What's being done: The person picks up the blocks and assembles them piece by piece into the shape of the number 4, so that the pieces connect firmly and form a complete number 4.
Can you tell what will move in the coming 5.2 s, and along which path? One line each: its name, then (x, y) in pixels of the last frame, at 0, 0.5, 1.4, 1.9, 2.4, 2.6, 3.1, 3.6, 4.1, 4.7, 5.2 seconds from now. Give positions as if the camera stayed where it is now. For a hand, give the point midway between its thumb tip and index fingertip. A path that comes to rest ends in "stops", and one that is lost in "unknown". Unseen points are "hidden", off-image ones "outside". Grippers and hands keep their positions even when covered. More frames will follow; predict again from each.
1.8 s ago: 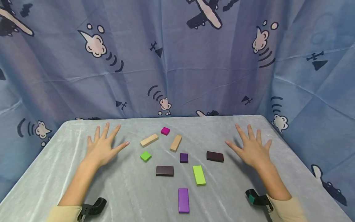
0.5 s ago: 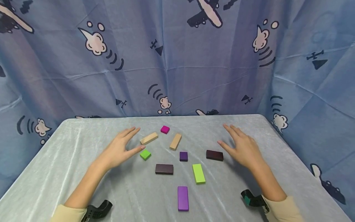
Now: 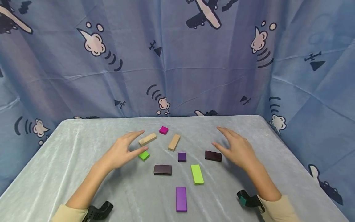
purple rectangular block: (181, 199) (181, 199) (181, 199) (181, 199) (181, 199) (181, 199) (181, 199) (181, 193) (183, 188) stops
lime green rectangular block: (197, 175) (197, 175) (197, 175) (197, 175) (197, 175) (197, 175) (197, 174) (196, 173) (193, 171) (191, 170) (190, 167)
left hand: (152, 138) (166, 146) (184, 167) (186, 180) (186, 191) (185, 196) (185, 200) (185, 193) (187, 188) stops
right hand: (221, 134) (210, 139) (203, 159) (203, 167) (203, 172) (204, 173) (204, 174) (203, 172) (200, 170) (199, 169) (197, 167)

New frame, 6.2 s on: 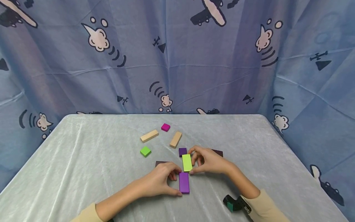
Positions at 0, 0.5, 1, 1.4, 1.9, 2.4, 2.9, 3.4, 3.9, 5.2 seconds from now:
left hand: (188, 183) (187, 183) (187, 183) (187, 183) (187, 183) (189, 179) (193, 172) (192, 173) (192, 174) (191, 176)

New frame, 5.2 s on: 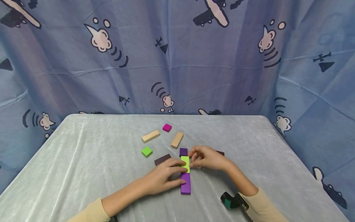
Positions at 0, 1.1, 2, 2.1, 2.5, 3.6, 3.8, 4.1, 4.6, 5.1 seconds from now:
left hand: (192, 177) (192, 177) (191, 177) (191, 177) (191, 177) (192, 177) (192, 177) (193, 175) (194, 169) (195, 166)
right hand: (195, 161) (188, 150) (186, 150) (185, 151) (185, 151) (186, 152) (186, 152) (187, 149) (200, 142) (213, 138)

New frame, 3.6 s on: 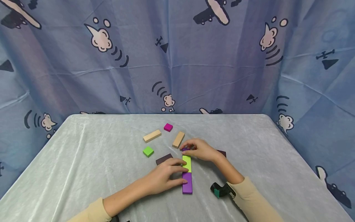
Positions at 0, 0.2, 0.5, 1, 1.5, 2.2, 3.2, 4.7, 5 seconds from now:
dark brown rectangular block: (219, 154) (219, 154) (219, 154) (219, 154) (219, 154) (219, 154) (218, 154) (208, 153) (205, 153)
left hand: (193, 177) (193, 177) (194, 175) (196, 169) stops
right hand: (187, 151) (187, 151) (188, 149) (201, 141) (214, 138) (217, 145) (220, 155) (215, 154) (214, 154)

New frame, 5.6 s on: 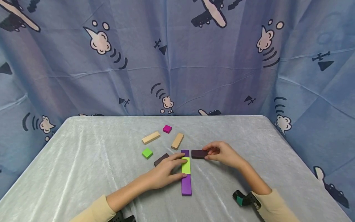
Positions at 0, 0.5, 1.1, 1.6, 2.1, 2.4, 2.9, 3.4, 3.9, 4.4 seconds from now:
right hand: (210, 154) (208, 154) (208, 153) (208, 153) (207, 153) (207, 152) (203, 152) (198, 155) (196, 158) (195, 159)

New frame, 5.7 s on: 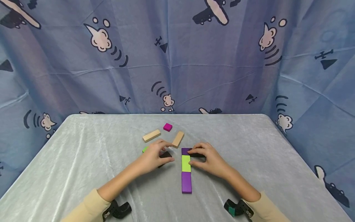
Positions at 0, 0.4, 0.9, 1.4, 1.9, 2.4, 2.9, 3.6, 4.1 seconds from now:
dark brown rectangular block: (164, 158) (164, 158) (163, 159) (164, 158) (165, 159) (170, 156) (172, 154) stops
left hand: (181, 152) (177, 154) (173, 156) (174, 157) (175, 157) (181, 155) (182, 153) stops

